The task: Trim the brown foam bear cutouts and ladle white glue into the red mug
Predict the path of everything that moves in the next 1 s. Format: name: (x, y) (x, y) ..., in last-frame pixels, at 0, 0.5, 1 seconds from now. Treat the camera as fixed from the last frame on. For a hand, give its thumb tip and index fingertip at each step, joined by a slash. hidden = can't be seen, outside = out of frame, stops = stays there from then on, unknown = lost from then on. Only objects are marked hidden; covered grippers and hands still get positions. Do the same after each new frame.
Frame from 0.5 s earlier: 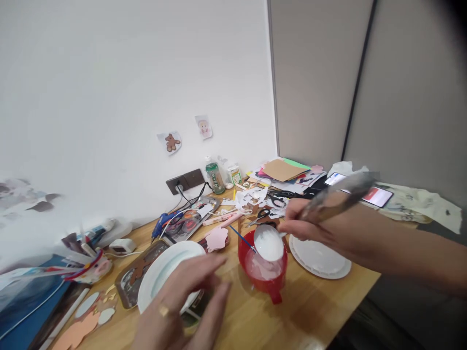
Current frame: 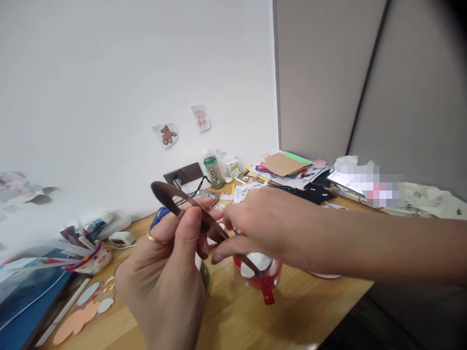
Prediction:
metal ladle: (215, 231) (209, 224) (216, 209)
blue paintbrush: (241, 237) (241, 237) (256, 207)
left hand: (199, 211)/(205, 203) (176, 196)/(192, 196) (166, 179)/(199, 191)
right hand: (216, 253)/(236, 241) (223, 226)/(239, 227) (253, 194)/(260, 205)

